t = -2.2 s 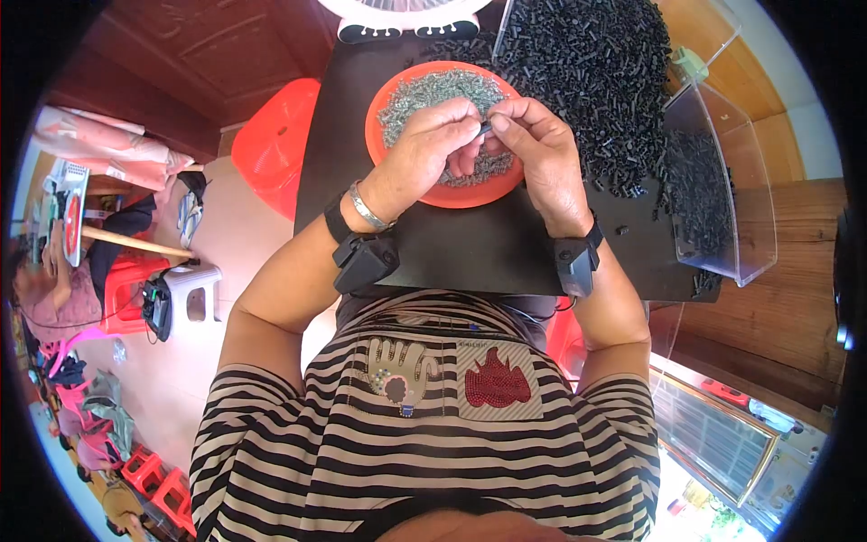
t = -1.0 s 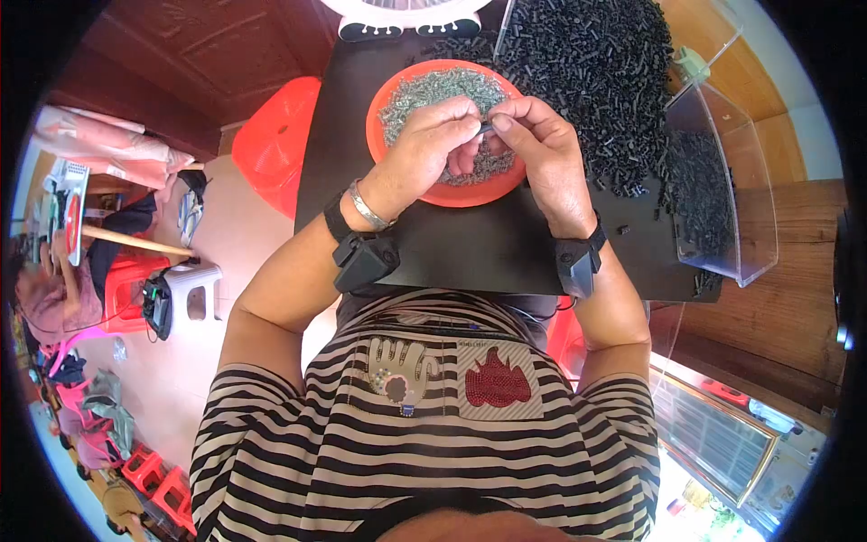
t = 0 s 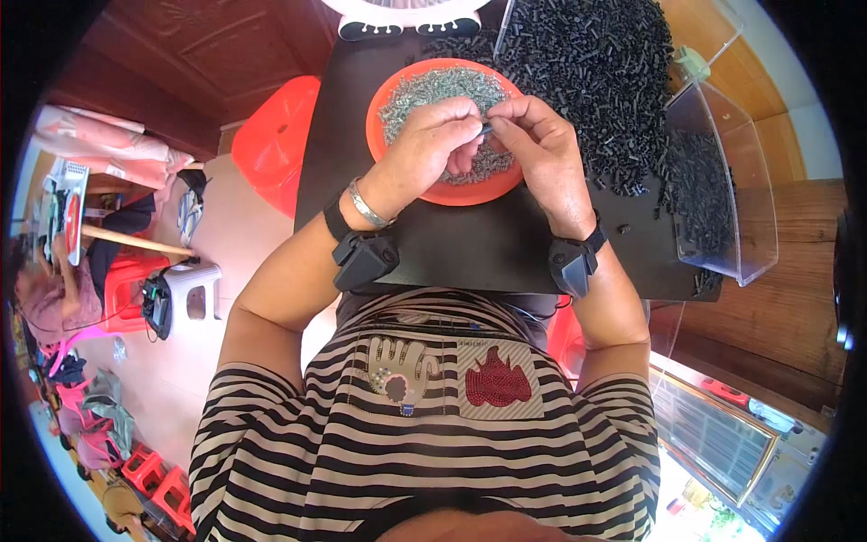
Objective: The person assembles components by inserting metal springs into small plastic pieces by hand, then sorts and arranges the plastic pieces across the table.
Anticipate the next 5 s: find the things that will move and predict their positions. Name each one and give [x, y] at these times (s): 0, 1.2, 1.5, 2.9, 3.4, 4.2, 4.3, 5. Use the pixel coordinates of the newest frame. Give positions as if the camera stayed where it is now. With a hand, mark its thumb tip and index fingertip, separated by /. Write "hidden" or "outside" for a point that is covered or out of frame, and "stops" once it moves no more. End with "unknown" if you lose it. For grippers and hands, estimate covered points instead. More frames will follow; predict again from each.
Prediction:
small black plastic piece: [486, 126] [490, 132] [489, 130] [492, 131] [502, 145] [508, 149] [507, 148] [488, 124]
left hand: [477, 118]/[474, 142] [480, 123]/[473, 148] [479, 120]/[474, 145] [484, 127]/[472, 132] [497, 150]/[484, 148] [498, 160]/[499, 146] [497, 160]/[498, 146] [482, 134]/[477, 125]
right hand: [494, 121]/[486, 115] [495, 121]/[487, 115] [494, 123]/[488, 115] [486, 136]/[482, 128] [491, 140]/[483, 124] [491, 152]/[480, 128] [492, 153]/[480, 128] [500, 124]/[496, 114]

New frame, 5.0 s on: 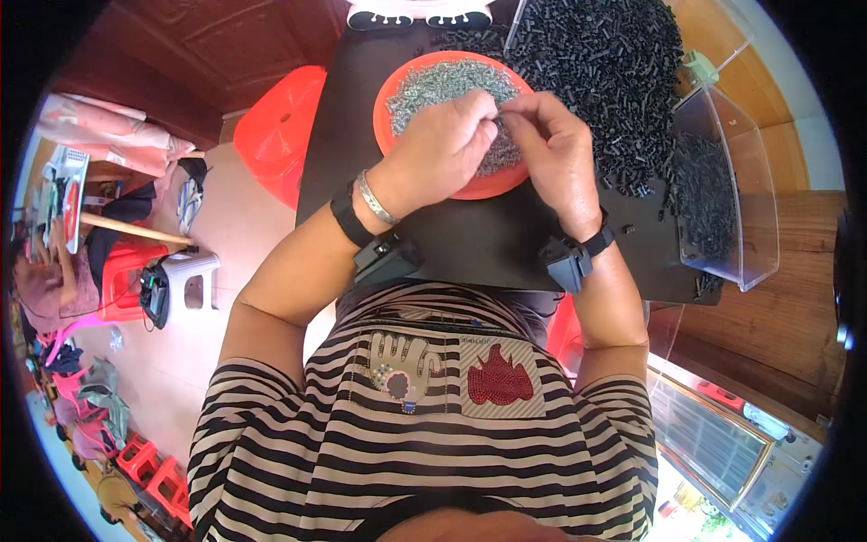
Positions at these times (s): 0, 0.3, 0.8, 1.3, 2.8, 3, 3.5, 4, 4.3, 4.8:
orange bowl of metal springs: [457, 125] [457, 125] [457, 125] [457, 125] [457, 125] [442, 131] [428, 132] [451, 147] [427, 141] [411, 148]
small black plastic piece: [499, 118] [472, 133] [422, 165] stops
left hand: [492, 128]/[487, 119] [466, 94]/[459, 88] [457, 87]/[457, 91] [464, 91]/[465, 102] [345, 150]/[346, 139] [372, 183]/[364, 146] [362, 175]/[362, 140] [363, 211]/[381, 170] [330, 186]/[349, 157] [323, 206]/[326, 169]
right hand: [510, 119]/[506, 109] [526, 103]/[523, 97] [532, 100]/[527, 94] [521, 104]/[516, 94] [509, 107]/[522, 107] [500, 107]/[513, 102] [493, 111]/[504, 103] [511, 109]/[518, 101] [492, 108]/[500, 100] [550, 105]/[551, 92]

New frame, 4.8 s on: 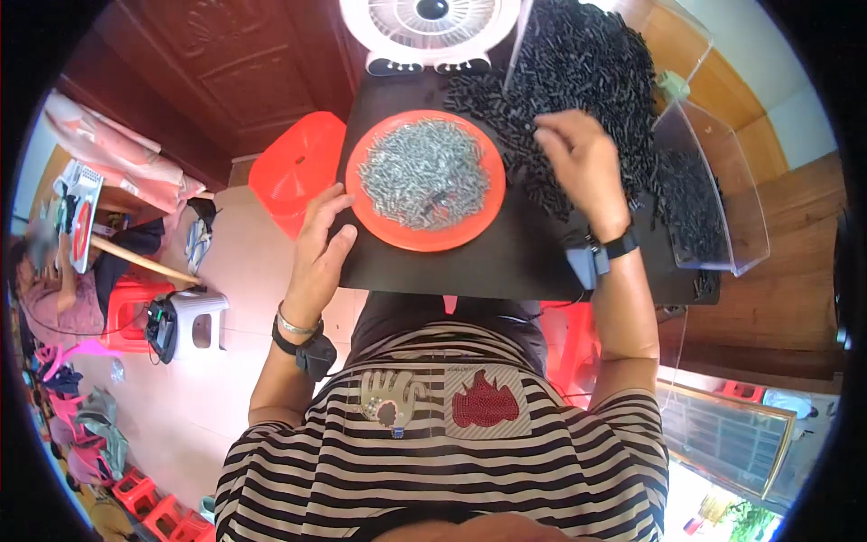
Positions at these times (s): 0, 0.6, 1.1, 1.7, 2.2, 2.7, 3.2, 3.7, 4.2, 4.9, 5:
small black plastic piece: hidden hidden hidden hidden hidden hidden hidden hidden [598, 209] [459, 172] [432, 168]
left hand: [351, 230]/[353, 198] [391, 258]/[390, 230] [395, 239]/[386, 206] [394, 239]/[384, 214] stops
right hand: [544, 134]/[545, 124] [585, 218]/[584, 206] [581, 190]/[580, 181] [572, 190]/[568, 185] [577, 186]/[571, 179] [549, 185]/[542, 178] [568, 174]/[567, 172] [611, 172]/[607, 172] [601, 215]/[605, 210] [492, 128]/[488, 111] [507, 125]/[502, 107]

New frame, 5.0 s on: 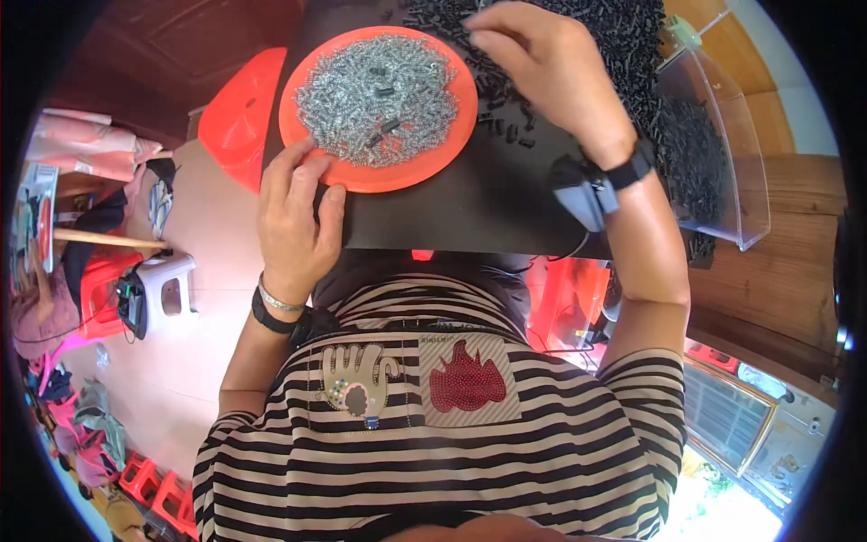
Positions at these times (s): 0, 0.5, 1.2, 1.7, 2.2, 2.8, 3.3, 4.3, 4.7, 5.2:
right hand: [480, 34]/[474, 14] [532, 119]/[537, 110] [456, 71]/[453, 58] [528, 122]/[528, 109] [556, 135]/[556, 127] [504, 116]/[505, 107] [525, 128]/[526, 115] [481, 86]/[472, 69] [520, 97]/[503, 73] [554, 118]/[541, 96]

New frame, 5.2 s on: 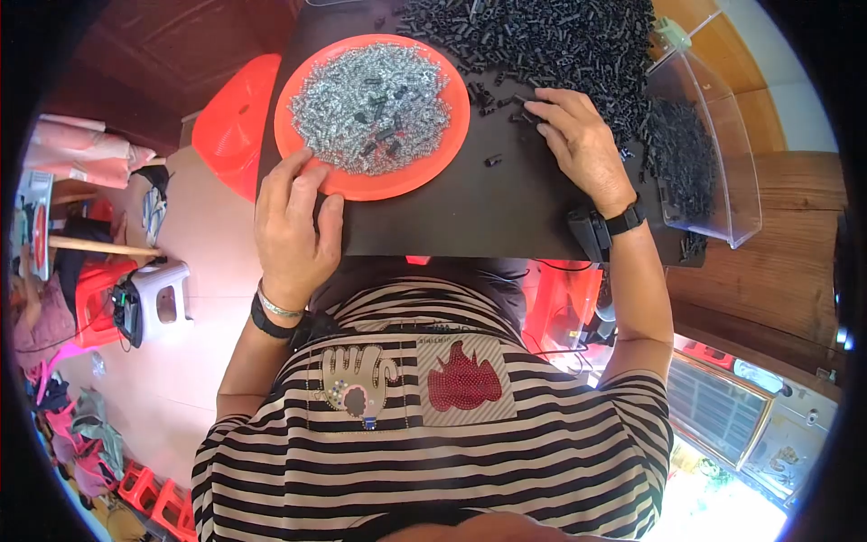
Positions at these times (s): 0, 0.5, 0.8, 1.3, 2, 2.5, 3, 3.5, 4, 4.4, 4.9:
handful of black plastic pieces: hidden hidden hidden hidden hidden hidden hidden hidden [560, 62] [520, 125] [520, 121]
left hand: [331, 195]/[324, 167] [330, 196]/[325, 167] [327, 194]/[325, 167] [471, 289]/[488, 267] [541, 259]/[578, 220] [543, 252]/[582, 219] [543, 249]/[580, 218] [539, 256]/[582, 223] stops
right hand: [546, 124]/[533, 103] [557, 108]/[554, 98] [574, 196]/[579, 187] [552, 187]/[553, 180] [557, 141]/[550, 131] [505, 88]/[489, 80] [525, 90]/[519, 81] [511, 106]/[504, 95] [566, 47]/[548, 44] [533, 129]/[520, 116] [526, 125]/[519, 115]

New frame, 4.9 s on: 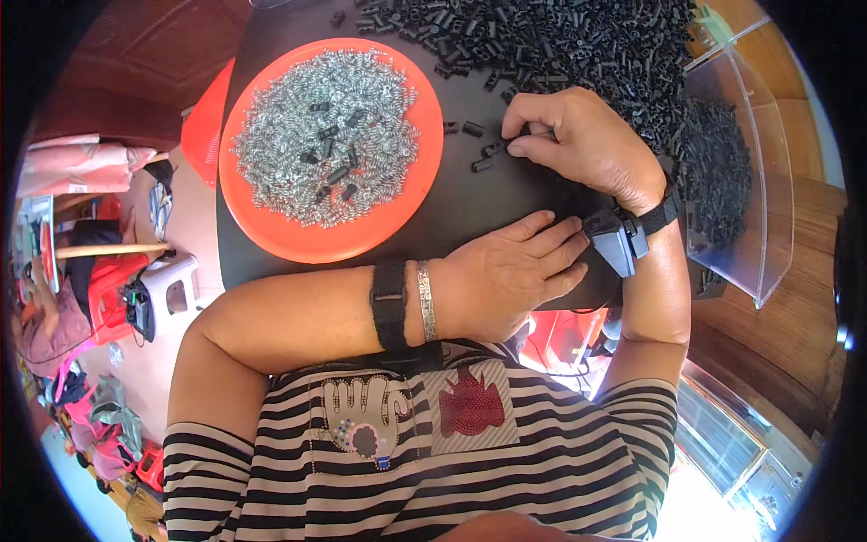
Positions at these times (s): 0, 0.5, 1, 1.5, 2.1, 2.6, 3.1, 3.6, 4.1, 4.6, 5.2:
handful of black plastic pieces: [522, 131] [586, 65] [568, 144] [546, 137] [537, 124] [531, 128] [459, 129] [375, 140] stops
right hand: [523, 147]/[516, 132] [608, 46]/[574, 39] [573, 156]/[565, 143] [549, 148]/[548, 141] [530, 141]/[531, 130] [527, 143]/[534, 131] [394, 140]/[393, 118] [595, 127]/[587, 104] [586, 109]/[576, 92] [576, 101]/[572, 89] [556, 131]/[555, 117]

